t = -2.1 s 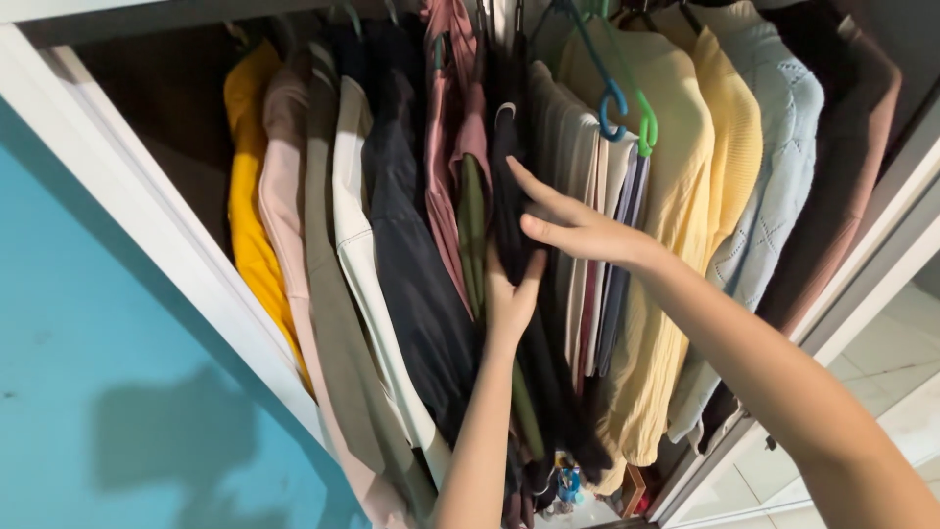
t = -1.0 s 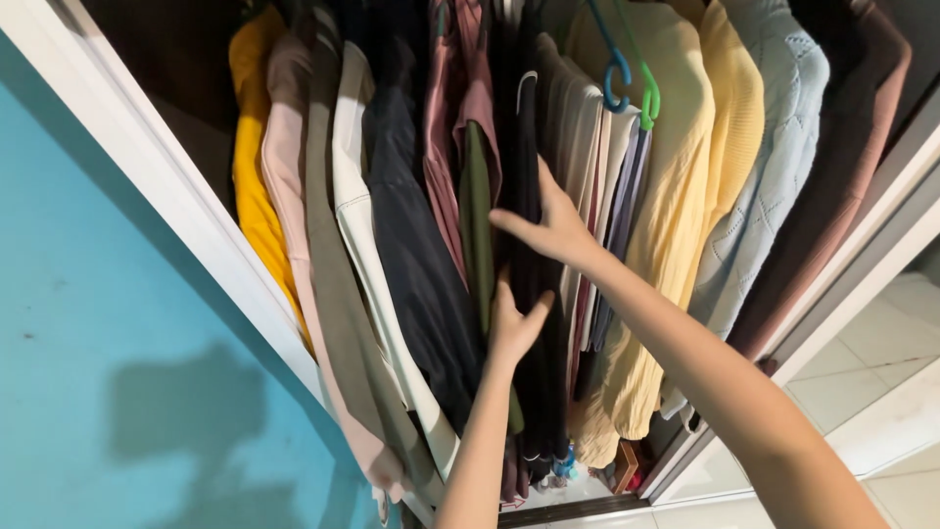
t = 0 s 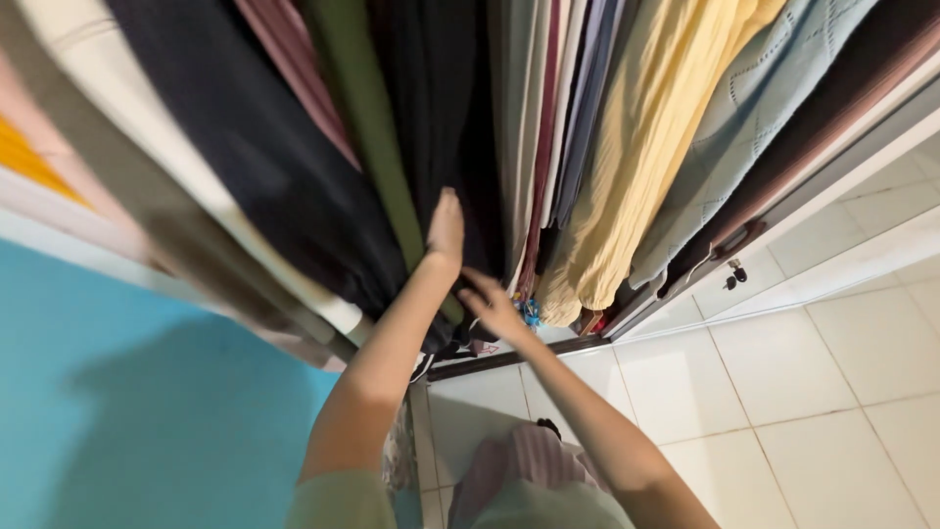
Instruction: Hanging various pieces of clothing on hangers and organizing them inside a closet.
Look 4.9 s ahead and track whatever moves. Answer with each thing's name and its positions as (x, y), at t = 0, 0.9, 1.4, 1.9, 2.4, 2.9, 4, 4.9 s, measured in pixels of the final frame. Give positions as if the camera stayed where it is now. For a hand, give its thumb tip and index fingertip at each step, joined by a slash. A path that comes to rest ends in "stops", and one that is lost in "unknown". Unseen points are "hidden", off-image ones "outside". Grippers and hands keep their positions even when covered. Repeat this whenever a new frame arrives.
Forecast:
black dress with white piping on a hanger: (448, 162) (350, 210) (367, 211) (337, 213) (323, 215) (320, 208) (334, 186) (479, 178)
bunch of multicolored scarves on hangers: (551, 118) (539, 178) (562, 201) (582, 209) (581, 199) (577, 189) (593, 174) (586, 142)
left hand: (460, 221)/(459, 195) (461, 273)/(467, 253) (490, 225)/(506, 222) (484, 235)/(499, 233) (478, 241)/(493, 240) (469, 222)/(487, 217) (416, 246)/(437, 236) (521, 357)/(524, 332)
right hand: (466, 295)/(467, 268) (517, 303)/(519, 250) (518, 318)/(529, 266) (530, 314)/(537, 266) (533, 309)/(540, 259) (530, 300)/(535, 249) (526, 299)/(529, 252) (501, 292)/(506, 282)

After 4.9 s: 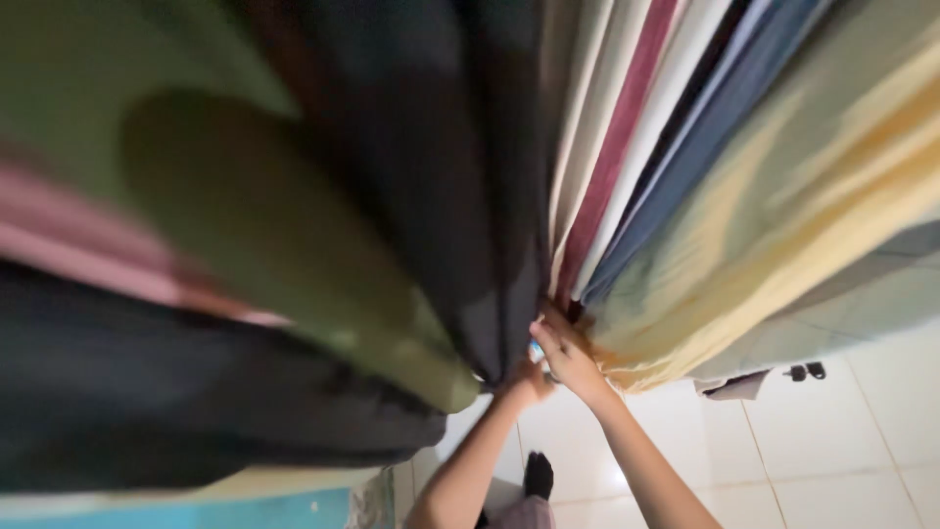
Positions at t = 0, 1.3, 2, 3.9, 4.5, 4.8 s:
black dress with white piping on a hanger: (463, 191) (458, 74) (452, 85) hidden hidden hidden
bunch of multicolored scarves on hangers: (624, 147) outside stops
left hand: (551, 380)/(545, 351) outside outside unknown
right hand: (539, 333)/(538, 317) outside outside unknown

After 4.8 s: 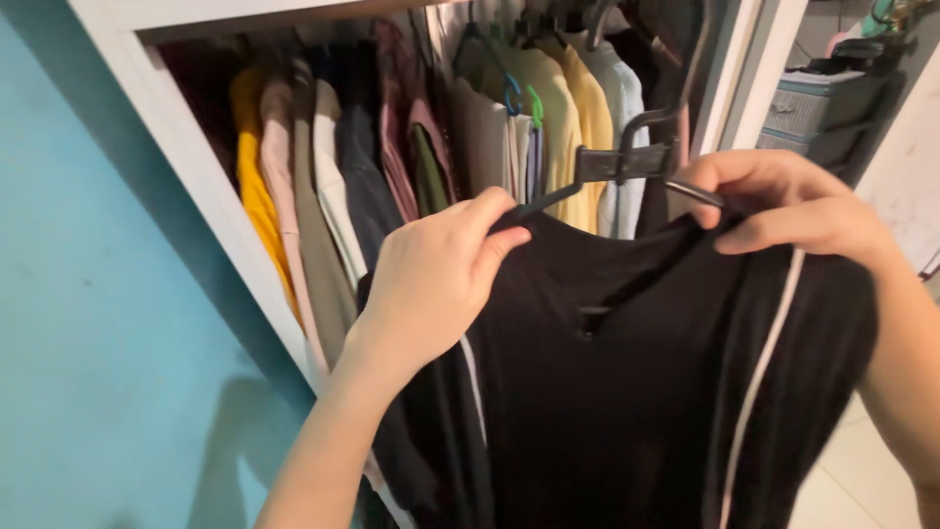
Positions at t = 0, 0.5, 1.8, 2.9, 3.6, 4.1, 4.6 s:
black dress with white piping on a hanger: (617, 404) (655, 418) (569, 365) (518, 351) (467, 407) (473, 404) (470, 399)
left hand: (523, 238)/(501, 217) (545, 315)/(538, 308) (491, 236)/(481, 231) (472, 377)/(468, 360) outside outside/(453, 511) outside
right hand: (731, 246)/(714, 220) (698, 289)/(699, 269) (592, 220)/(596, 215) (598, 291)/(598, 280) (579, 472)/(581, 446) (591, 515)/(591, 498) (566, 515)/(568, 508)

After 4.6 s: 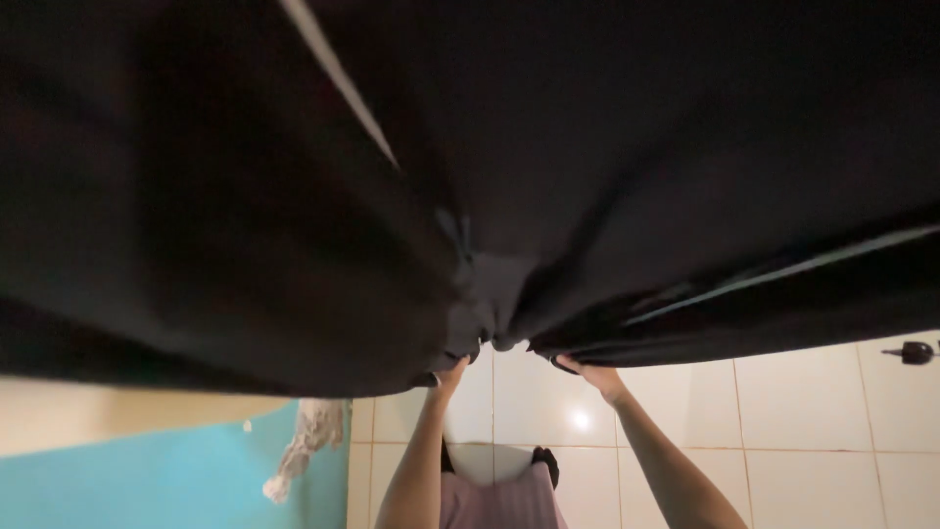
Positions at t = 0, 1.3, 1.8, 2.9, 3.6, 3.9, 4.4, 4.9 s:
black dress with white piping on a hanger: (492, 206) (540, 187) (538, 234) (502, 244) (530, 269) (510, 275) (526, 263) (513, 246)
left hand: (470, 353)/(457, 338) (504, 446)/(487, 425) (476, 431)/(493, 422) (483, 519)/(496, 499) (480, 501)/(489, 480) (499, 520)/(487, 476) (507, 508)/(491, 480) outside/(583, 501)
right hand: (558, 359)/(563, 349) (548, 412)/(551, 404) (605, 479)/(589, 460) (577, 446)/(558, 434) outside/(609, 476) (652, 507)/(631, 459) (642, 456)/(633, 433) (558, 501)/(558, 462)

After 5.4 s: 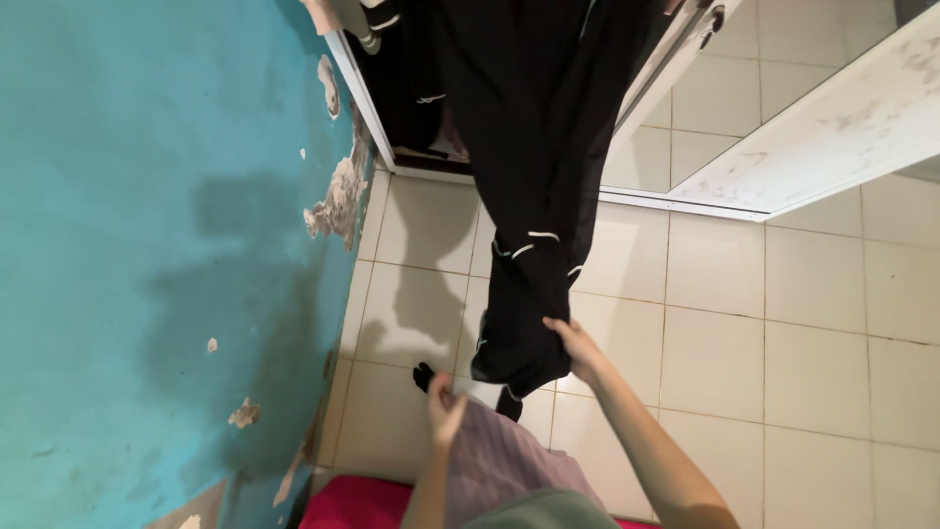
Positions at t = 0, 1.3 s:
black dress with white piping on a hanger: (536, 154) (549, 170)
left hand: (471, 393)/(459, 374) (526, 378)/(525, 372)
right hand: (546, 318)/(541, 313) (561, 361)/(556, 353)

